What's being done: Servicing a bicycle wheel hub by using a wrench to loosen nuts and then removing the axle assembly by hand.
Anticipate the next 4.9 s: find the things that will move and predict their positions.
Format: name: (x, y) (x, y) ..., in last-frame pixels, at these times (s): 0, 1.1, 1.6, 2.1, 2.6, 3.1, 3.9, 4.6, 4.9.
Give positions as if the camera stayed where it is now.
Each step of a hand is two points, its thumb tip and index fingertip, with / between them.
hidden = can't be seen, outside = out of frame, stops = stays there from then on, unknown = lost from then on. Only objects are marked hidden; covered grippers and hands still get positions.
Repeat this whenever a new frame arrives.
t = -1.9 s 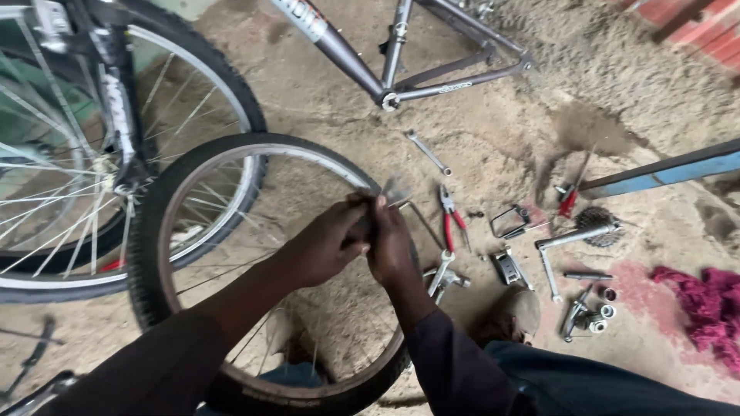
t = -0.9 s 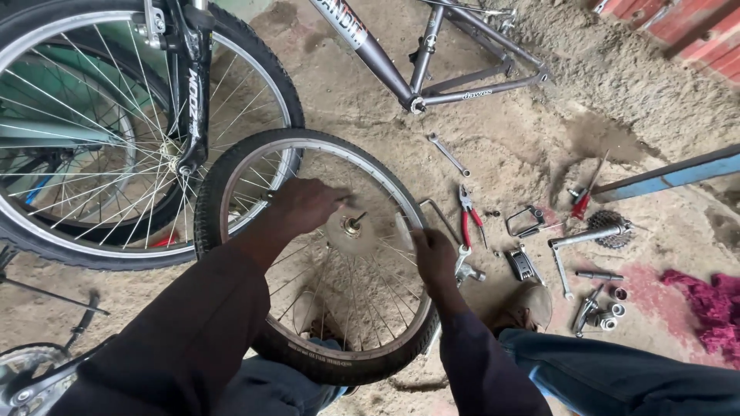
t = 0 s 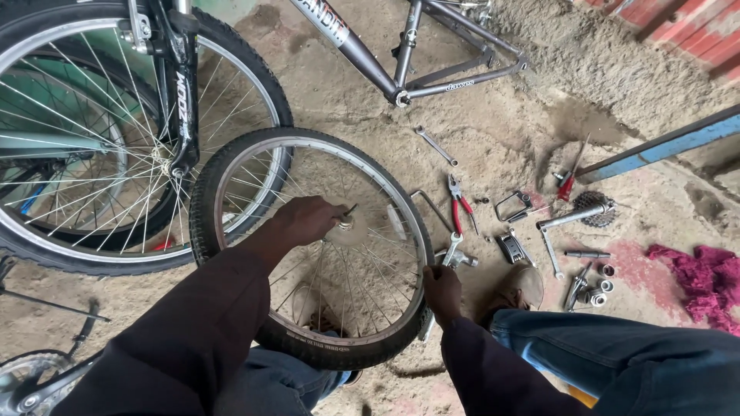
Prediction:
loose bicycle wheel with worn tyre: (314, 247) (313, 244) (312, 247) (344, 199) (238, 93) (293, 125) (283, 147) (280, 168) (280, 145)
dark-handled adjustable wrench: hidden (278, 230) (287, 240) (296, 219) (316, 178) (348, 207) (332, 218) (312, 234) (302, 216)
silver combination spanner: (444, 272) (444, 272) (444, 272) (444, 272) (444, 272) (444, 272) (444, 272) (444, 272) (445, 247)
left hand: (337, 220)/(341, 223) (330, 243)/(344, 218) (337, 222)/(340, 215) (329, 174)/(339, 151) (343, 92)/(326, 118) (363, 134)/(360, 136) (364, 150)/(356, 157) (330, 162)/(323, 177) (309, 161)/(313, 160)
right hand: (426, 268)/(428, 272) (415, 273)/(415, 294) (417, 273)/(413, 293) (516, 154)/(503, 149) (504, 51)/(449, 101) (427, 72)/(430, 149) (422, 142)/(435, 168) (475, 236)/(483, 238) (450, 221)/(464, 233)

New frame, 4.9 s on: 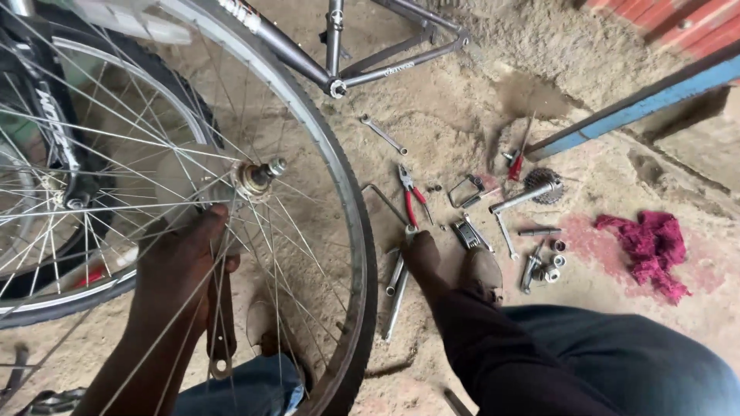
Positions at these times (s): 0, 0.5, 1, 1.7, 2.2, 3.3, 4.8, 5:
loose bicycle wheel with worn tyre: (185, 208) (165, 236) (169, 213) (130, 227) (114, 238) (112, 246) (292, 259) (317, 266)
dark-handled adjustable wrench: (220, 283) (249, 290) (257, 269) (250, 277) (244, 286) (246, 289) (305, 308) hidden
silver combination spanner: (399, 266) (354, 260) outside (255, 374) (272, 357) (300, 317) outside outside
left hand: (221, 222)/(228, 217) (243, 213)/(241, 224) (247, 210)/(247, 214) (240, 215)/(238, 207) (242, 219)/(240, 220) (248, 222)/(244, 224) (308, 254)/(307, 260) (323, 257)/(321, 265)
right hand: (403, 237)/(417, 247) (357, 194)/(349, 203) (309, 196)/(288, 229) (305, 203)/(286, 235) (309, 202)/(288, 241) (309, 199)/(289, 241) (415, 227)/(405, 238) (376, 230)/(372, 255)

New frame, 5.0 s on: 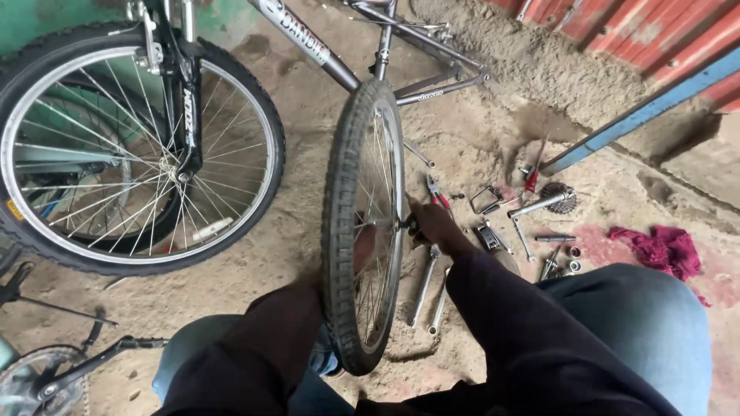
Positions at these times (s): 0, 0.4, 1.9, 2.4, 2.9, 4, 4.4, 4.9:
loose bicycle wheel with worn tyre: (364, 225) (359, 223) (293, 174) (315, 174) (300, 161) (302, 157) (303, 153) (309, 138)
dark-handled adjustable wrench: hidden hidden (325, 212) (364, 204) (365, 207) stops
left hand: (371, 214)/(369, 221) (374, 217)/(369, 225) (343, 172)/(340, 176) (369, 143)/(360, 147) (370, 153)/(363, 154) (371, 153)/(363, 156) (372, 149)/(364, 155) (377, 150)/(371, 150)
right hand: (416, 198)/(410, 223) (400, 219)/(401, 239) (376, 149)/(373, 139) (367, 92)/(392, 82) (391, 102)/(400, 95) (397, 113)/(395, 100) (406, 113)/(399, 90) (406, 107)/(403, 79)

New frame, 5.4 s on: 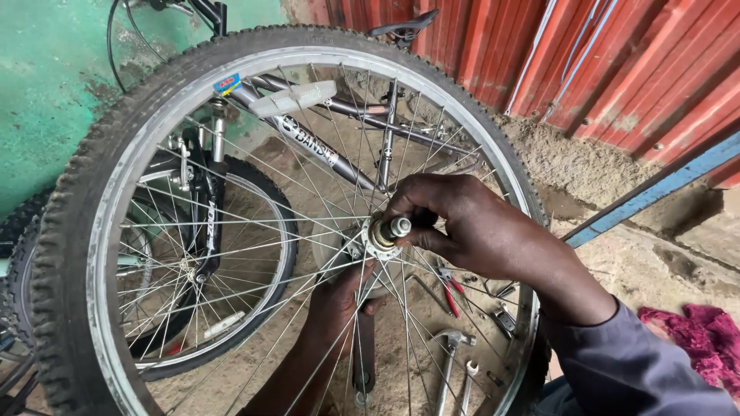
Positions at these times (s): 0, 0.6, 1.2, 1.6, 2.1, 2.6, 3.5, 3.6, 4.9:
loose bicycle wheel with worn tyre: (301, 248) (280, 244) (297, 285) (311, 299) stops
dark-handled adjustable wrench: (364, 324) (359, 327) (368, 330) (369, 335) stops
left hand: (362, 268)/(373, 258) (362, 269)/(374, 269) (370, 270)/(365, 272) (372, 272)/(372, 281) (378, 272)/(375, 277) (379, 275)/(377, 280) (379, 272)/(379, 276) stops
right hand: (403, 247)/(396, 229) (395, 250)/(387, 229) (366, 232)/(392, 229) (385, 243)/(368, 229) (387, 246)/(372, 232) (390, 247)/(375, 235) (389, 246)/(378, 233) (386, 244)/(371, 231) (384, 244)/(382, 231)

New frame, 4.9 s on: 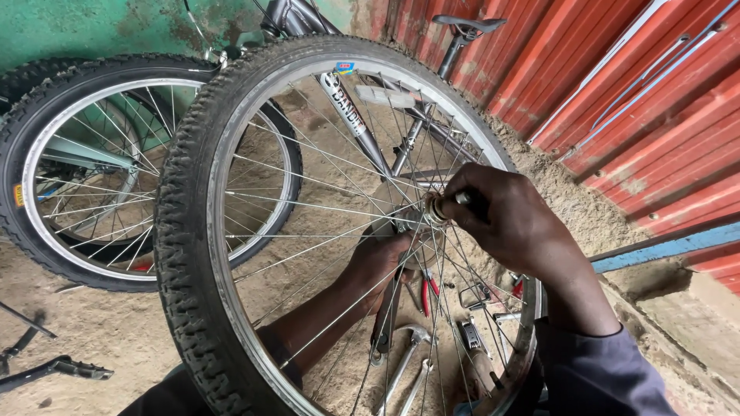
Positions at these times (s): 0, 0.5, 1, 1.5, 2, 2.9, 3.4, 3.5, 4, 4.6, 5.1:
dark-handled adjustable wrench: (388, 295) (390, 295) (389, 294) (391, 294) (390, 295) (391, 294) (392, 295) (394, 291) (396, 283) (386, 265) (391, 286)
left hand: (416, 242)/(412, 243) (415, 238)/(410, 243) (414, 239)/(410, 242) (416, 235)/(410, 237) (415, 234)/(408, 236) (415, 234)/(409, 236) (417, 231)/(411, 236) (418, 230)/(414, 235) (417, 232)/(413, 231) (397, 217)/(401, 219) (407, 230)/(413, 235)
right hand: (447, 213)/(447, 201) (445, 209)/(451, 203) (450, 210)/(446, 196) (447, 201)/(447, 189) (445, 213)/(445, 183) (445, 211)/(440, 189) (442, 214)/(437, 184) (441, 214)/(436, 186) (446, 190)/(473, 207) (561, 153)/(557, 154) (451, 179)/(464, 206)

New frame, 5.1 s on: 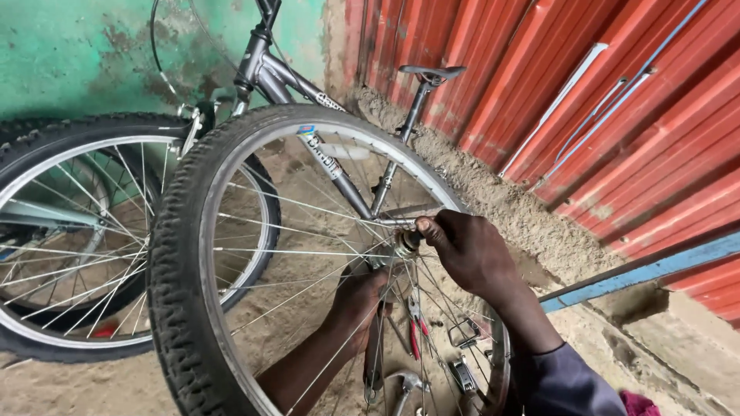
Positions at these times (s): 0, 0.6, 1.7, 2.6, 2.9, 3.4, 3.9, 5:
right hand: (420, 226)/(437, 249) (420, 254)/(415, 239) (419, 249)/(417, 241) (413, 247)/(428, 241) (423, 250)/(415, 238) (419, 252)/(419, 236) (424, 247)/(431, 239) (446, 244)/(438, 226)

